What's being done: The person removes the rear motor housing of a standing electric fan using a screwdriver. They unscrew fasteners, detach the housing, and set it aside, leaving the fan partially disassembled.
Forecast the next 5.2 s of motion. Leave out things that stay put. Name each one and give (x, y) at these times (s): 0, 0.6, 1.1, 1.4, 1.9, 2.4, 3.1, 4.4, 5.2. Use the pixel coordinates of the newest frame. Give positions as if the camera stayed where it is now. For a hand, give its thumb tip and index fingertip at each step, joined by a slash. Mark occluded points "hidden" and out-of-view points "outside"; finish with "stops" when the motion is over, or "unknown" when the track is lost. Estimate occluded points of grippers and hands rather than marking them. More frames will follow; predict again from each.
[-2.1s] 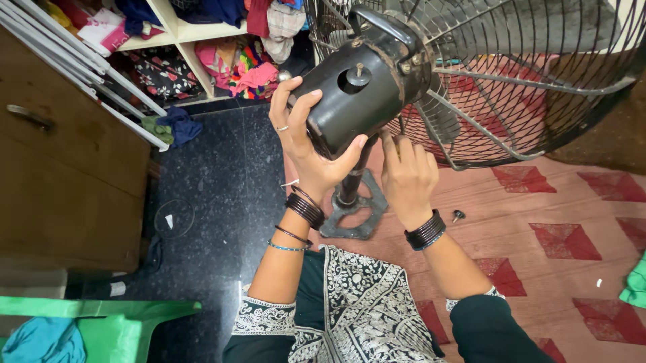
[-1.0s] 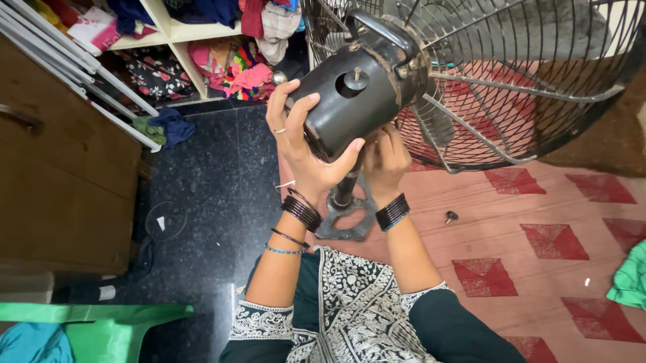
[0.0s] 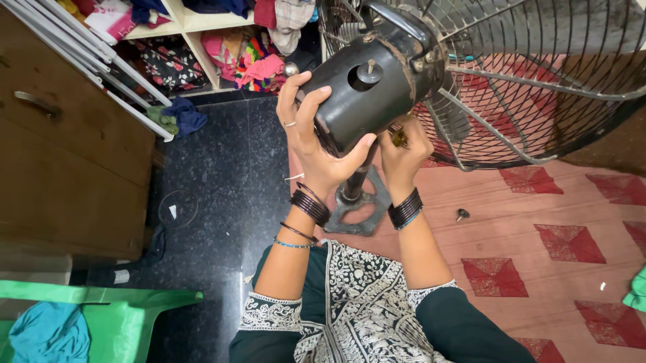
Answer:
black standing electric fan: (390, 78) (391, 78) (389, 78) (389, 79) (388, 79) (380, 81) (376, 74) (395, 77) (385, 67)
yellow-handled screwdriver: (398, 134) (392, 142) (393, 145) (393, 142) (393, 139) (413, 150) hidden hidden hidden
left hand: (372, 136)/(324, 90) (373, 137)/(325, 90) (371, 139)/(324, 94) (372, 137)/(325, 92) (374, 135)/(324, 93) (383, 134)/(338, 102) (395, 118)/(353, 100) (386, 139)/(331, 103) (381, 132)/(321, 98)
right hand: (384, 124)/(393, 124) (384, 131)/(389, 126) (384, 131)/(389, 126) (385, 129)/(390, 130) (386, 127)/(389, 124) (399, 135)/(403, 130) (431, 203)/(433, 200) (361, 117)/(376, 101) (376, 107)/(380, 102)

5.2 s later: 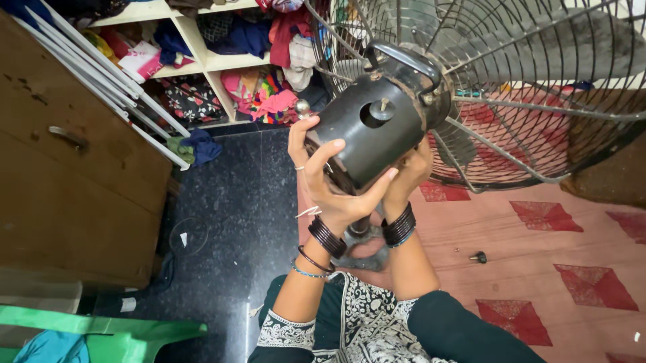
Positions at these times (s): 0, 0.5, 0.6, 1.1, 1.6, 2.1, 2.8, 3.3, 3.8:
black standing electric fan: (398, 111) (398, 111) (397, 113) (401, 125) (406, 108) (394, 115) (404, 118) (414, 118) (412, 122)
yellow-handled screwdriver: hidden hidden hidden hidden hidden hidden (417, 164) (423, 168) (409, 198)
left hand: (393, 170)/(336, 140) (390, 168)/(332, 139) (392, 170)/(331, 138) (394, 177)/(330, 139) (399, 165)/(337, 129) (395, 165)/(329, 131) (395, 174)/(329, 125) (395, 176)/(322, 124) (378, 174)/(309, 105)
right hand: (387, 143)/(391, 138) (388, 153)/(390, 144) (384, 158)/(391, 149) (383, 153)/(389, 152) (395, 137)/(396, 143) (390, 142)/(395, 144) (408, 183)/(401, 168) (416, 197)/(406, 168) (403, 192)/(405, 163)

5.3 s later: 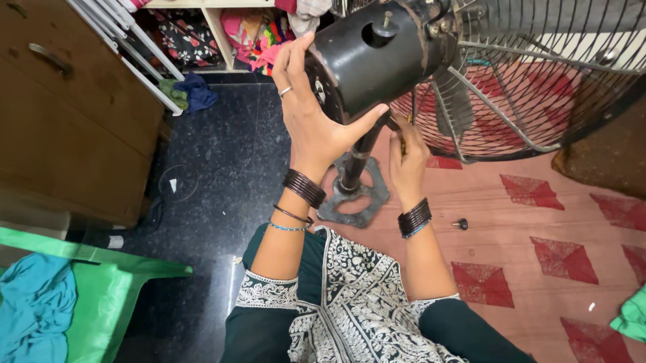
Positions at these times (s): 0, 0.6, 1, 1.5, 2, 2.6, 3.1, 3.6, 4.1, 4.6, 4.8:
black standing electric fan: (406, 48) (414, 44) (410, 45) (410, 48) (406, 51) (406, 53) (400, 56) (392, 48) (362, 53) (364, 62) (371, 66)
yellow-handled screwdriver: (405, 139) (395, 152) (386, 141) (376, 129) (376, 133) (376, 138) (389, 149) (398, 157) (385, 146) hidden hidden
left hand: (384, 106)/(305, 37) (377, 116)/(306, 33) (351, 126)/(298, 75) (334, 122)/(340, 111) (348, 122)/(351, 108) (353, 123)/(356, 114) (361, 129)/(358, 123) (350, 129)/(354, 120) (352, 113)/(341, 95) (376, 116)/(342, 104) (370, 116)/(345, 103)
right hand: (395, 135)/(399, 113) (378, 143)/(392, 121) (351, 127)/(381, 111) (347, 123)/(369, 121) (347, 125)/(365, 113) (354, 132)/(373, 117) (393, 148)/(397, 130) (397, 127)/(399, 125) (379, 120)/(379, 125) (362, 141)/(368, 117) (354, 142)/(355, 130)

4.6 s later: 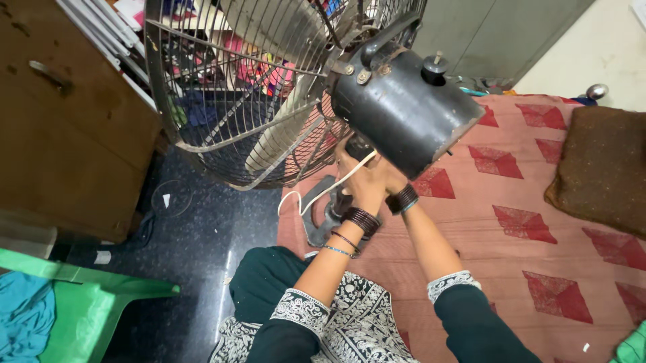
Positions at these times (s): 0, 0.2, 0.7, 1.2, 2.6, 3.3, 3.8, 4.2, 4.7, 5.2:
black standing electric fan: (371, 96) (379, 101) (397, 80) (421, 89) (425, 98) (411, 95) (413, 97) (429, 79) (419, 87) (419, 98)
left hand: (383, 153)/(349, 138) (376, 151)/(352, 137) (385, 156)/(367, 134) (378, 164)/(376, 145) (392, 160)/(392, 139) (374, 164)/(377, 151) (379, 163)/(377, 148) (401, 154)/(402, 135) (401, 158)/(395, 143) (401, 158)/(396, 145)
right hand: (362, 169)/(370, 146) (355, 171)/(356, 158) (356, 178)/(367, 159) (348, 178)/(363, 170) (361, 177)/(375, 164) (414, 162)/(402, 176) (381, 168)/(386, 162) (368, 165)/(379, 145) (357, 170)/(369, 160) (365, 167)/(381, 166)

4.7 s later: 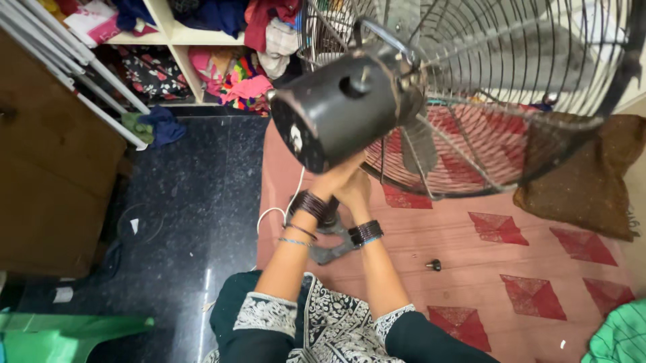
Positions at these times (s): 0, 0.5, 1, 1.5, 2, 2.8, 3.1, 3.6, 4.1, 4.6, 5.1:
black standing electric fan: (378, 96) (381, 107) (388, 95) (384, 98) (375, 109) (387, 107) (388, 109) (387, 112) (386, 114) (387, 119) (382, 116)
yellow-handled screwdriver: hidden hidden (338, 229) (360, 249) (374, 227) (360, 218) (366, 200) (360, 205) (358, 212) (356, 219) (347, 200)
left hand: (365, 166)/(359, 151) (368, 165)/(365, 152) (367, 153)/(367, 138) (361, 154)/(361, 144) (348, 168)/(346, 154) (350, 170)/(351, 156) (352, 171)/(355, 160) (352, 167)/(355, 149) (355, 170)/(356, 154) stops
right hand: (327, 180)/(339, 169) (334, 176)/(350, 175) (325, 178)/(343, 173) (364, 192)/(360, 200) (368, 190)/(362, 183) (363, 208)/(356, 199) (361, 202)/(365, 186) (350, 198)/(355, 193) (345, 196)/(350, 189) (355, 205)/(350, 199) (352, 194)/(344, 200)

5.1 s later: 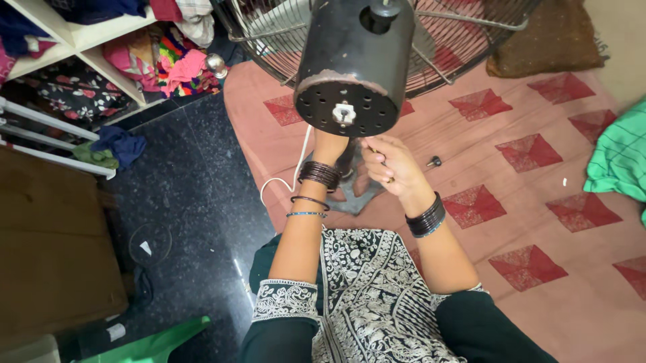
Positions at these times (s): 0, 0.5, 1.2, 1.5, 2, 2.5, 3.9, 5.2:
black standing electric fan: (360, 42) (368, 40) (369, 35) (367, 35) (380, 34) (379, 42) (385, 89) (381, 84)
yellow-handled screwdriver: (369, 147) (373, 149) (379, 152) (375, 157) hidden hidden hidden (321, 114)
left hand: (352, 115)/(346, 100) (356, 113)/(348, 97) (354, 113)/(348, 99) (355, 113)/(349, 97) (357, 114)/(351, 96) (350, 118)/(341, 99) (323, 132)/(333, 130) (336, 108)/(338, 108)
right hand: (371, 139)/(367, 148) (365, 148)/(371, 150) (378, 134)/(368, 141) (373, 137)/(367, 144) (369, 137)/(370, 138) (363, 142)/(366, 144) (322, 109)/(328, 98) (314, 120)/(328, 105)

